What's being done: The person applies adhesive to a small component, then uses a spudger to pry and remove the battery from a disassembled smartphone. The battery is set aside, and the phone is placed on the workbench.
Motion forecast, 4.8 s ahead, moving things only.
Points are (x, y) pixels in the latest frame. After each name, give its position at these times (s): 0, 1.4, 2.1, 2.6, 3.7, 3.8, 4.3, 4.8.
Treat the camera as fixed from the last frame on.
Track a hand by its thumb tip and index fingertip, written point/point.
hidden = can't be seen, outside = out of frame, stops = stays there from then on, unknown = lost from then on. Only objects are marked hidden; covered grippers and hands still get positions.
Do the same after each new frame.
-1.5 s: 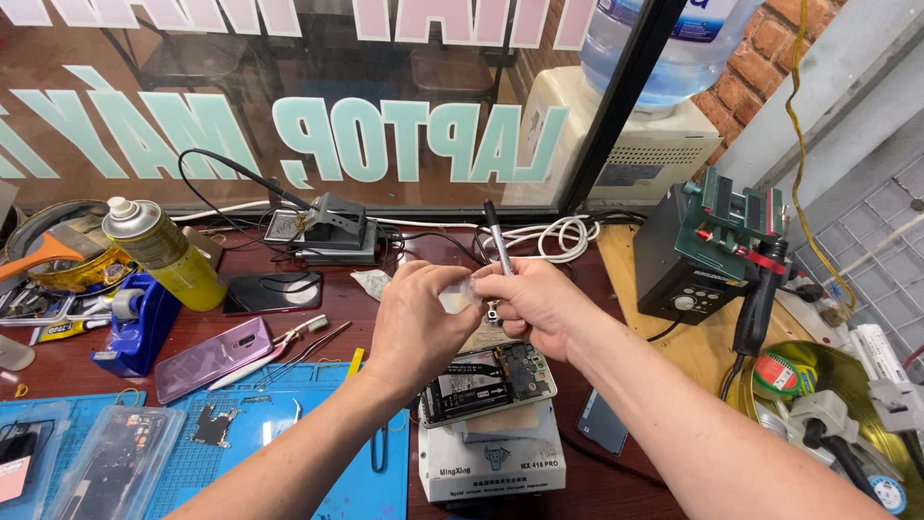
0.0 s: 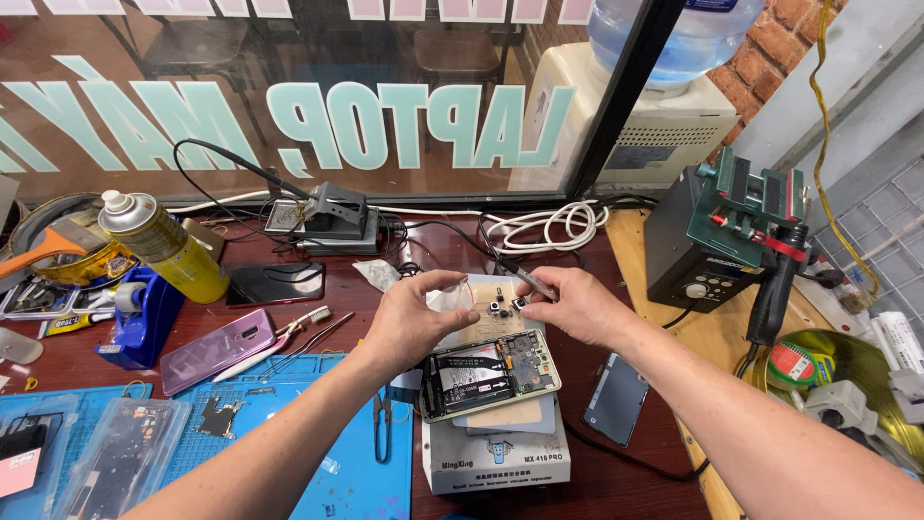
black and silver marker pen: (534, 283) (540, 247) (512, 252) (487, 253) (487, 245) (486, 250) (505, 254) (490, 284)
small clear plastic zip bag: (452, 298) (428, 255) (455, 288) (459, 292) (464, 292) (464, 294) (436, 272) (442, 296)
left hand: (476, 319)/(462, 279) (440, 269)/(438, 240) (476, 312)/(467, 273) (483, 314)/(470, 274) (483, 311)/(476, 269) (483, 314)/(476, 274) (455, 287)/(443, 264) (461, 309)/(449, 284)
right hand: (526, 313)/(522, 299) (525, 278)/(523, 271) (499, 286)/(501, 279) (481, 286)/(479, 279) (480, 286)/(482, 275) (479, 290)/(482, 275) (505, 288)/(500, 277) (493, 309)/(494, 297)

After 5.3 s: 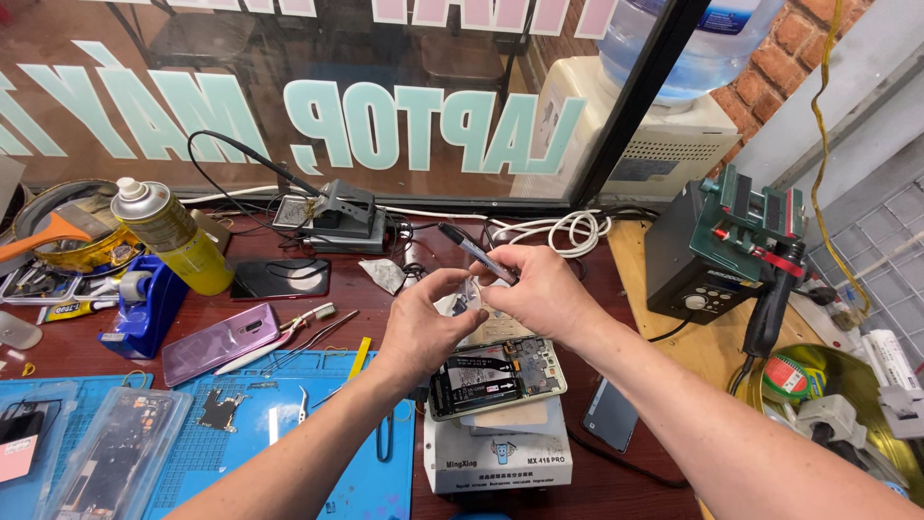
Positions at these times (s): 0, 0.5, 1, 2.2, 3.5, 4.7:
black and silver marker pen: (484, 259) (488, 251) (519, 273) (479, 266) (512, 239) (518, 239)
small clear plastic zip bag: (462, 299) (468, 299) (453, 293) (464, 300) (488, 302) (487, 279)
left hand: (483, 315)/(470, 277) (488, 314)/(480, 276) (475, 304)/(456, 276) (489, 307)/(477, 275) (490, 279)/(490, 291) (468, 264)/(456, 258)
right hand: (484, 293)/(477, 278) (484, 295)/(490, 283) (514, 307)/(527, 302) (480, 289)/(483, 277) (496, 287)/(494, 261) (498, 284)/(496, 263)

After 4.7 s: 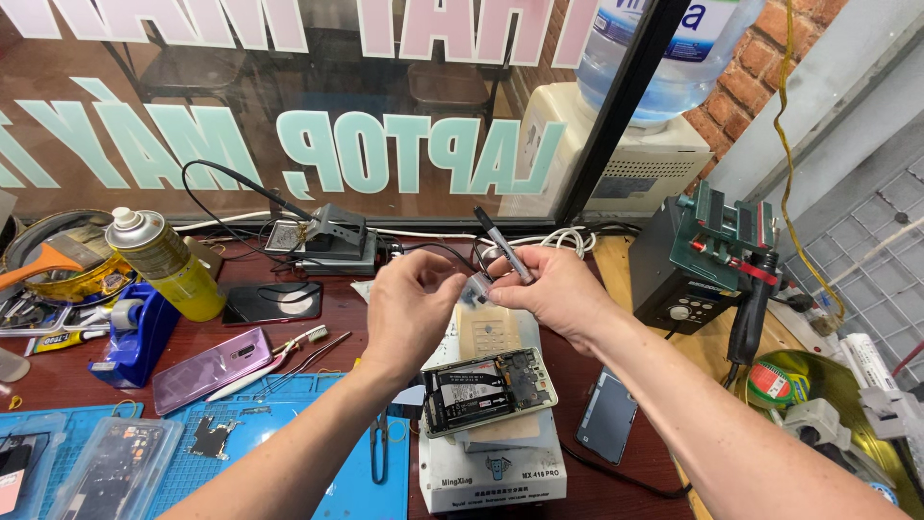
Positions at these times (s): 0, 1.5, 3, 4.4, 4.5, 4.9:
black and silver marker pen: (507, 251) (491, 264) (530, 276) (576, 227) (552, 256) (530, 295)
small clear plastic zip bag: (478, 290) (475, 309) (492, 296) (481, 321) stops
left hand: (460, 277)/(447, 271) (471, 309)/(483, 292) (492, 310)/(486, 284) (459, 309)/(471, 316) (439, 303)/(452, 302) (476, 328)/(472, 314)
right hand: (489, 295)/(487, 274) (477, 304)/(488, 302) (513, 286)/(516, 287) (557, 229)/(563, 236) (525, 260)/(533, 259) (502, 297)/(506, 301)

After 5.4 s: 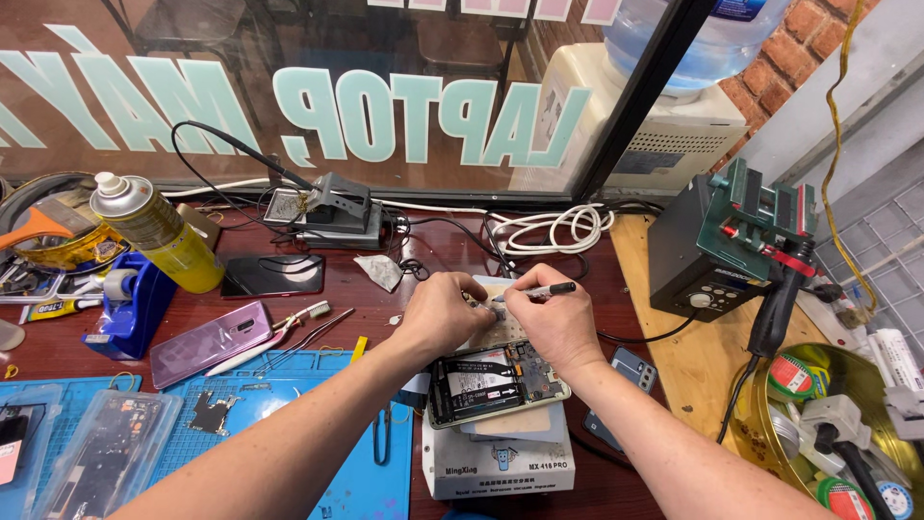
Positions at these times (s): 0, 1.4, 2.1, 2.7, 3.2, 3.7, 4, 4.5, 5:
black and silver marker pen: (536, 293) (543, 285) (544, 283) (545, 283) (553, 283) stops
right hand: (509, 294)/(513, 294) (521, 285)/(523, 289) (523, 285)/(523, 289) (524, 284)/(526, 289) stops

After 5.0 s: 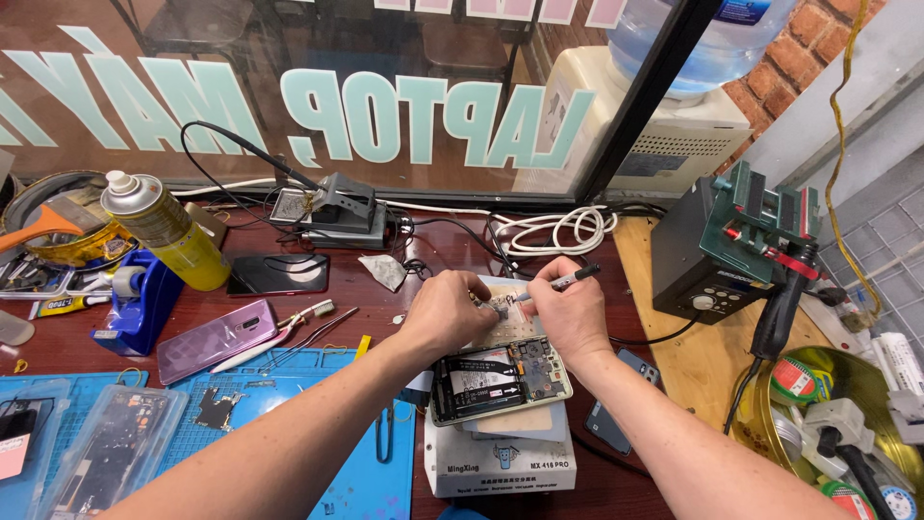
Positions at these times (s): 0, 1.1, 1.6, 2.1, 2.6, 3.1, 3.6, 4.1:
black and silver marker pen: (557, 283) (557, 299) (564, 295) (564, 295) (570, 295) (569, 293) (568, 294) (577, 293)

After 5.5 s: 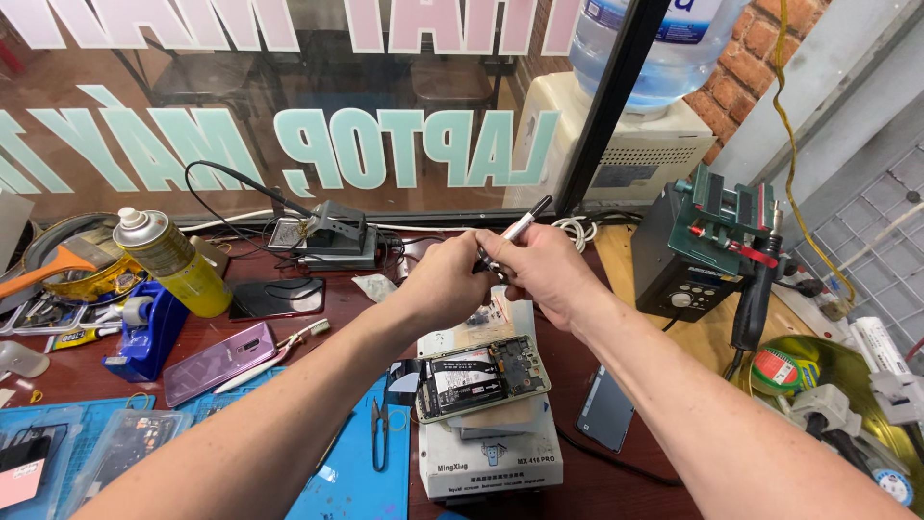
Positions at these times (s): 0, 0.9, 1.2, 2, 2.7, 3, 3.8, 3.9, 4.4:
black and silver marker pen: (514, 231) (539, 265) (452, 285) (300, 371) (277, 395) (220, 386) (291, 425) (293, 425) (306, 422)
small clear plastic zip bag: (491, 312) (432, 291) (271, 329) (242, 351) (223, 431) stops
left hand: (494, 273)/(497, 251) (428, 315)/(420, 314) (267, 356)/(268, 357) (203, 372)/(212, 374) (182, 447)/(167, 458) (253, 383)/(267, 393) (326, 384)/(311, 383) (347, 350)/(338, 351) (484, 408)/(473, 364)
right hand: (485, 235)/(488, 257) (512, 284)/(507, 274) (428, 291)/(425, 283) (306, 368)/(312, 366) (283, 398)/(292, 395) (233, 408)/(246, 405) (533, 321)/(532, 318) (530, 330)/(531, 323) (510, 365)/(501, 341)

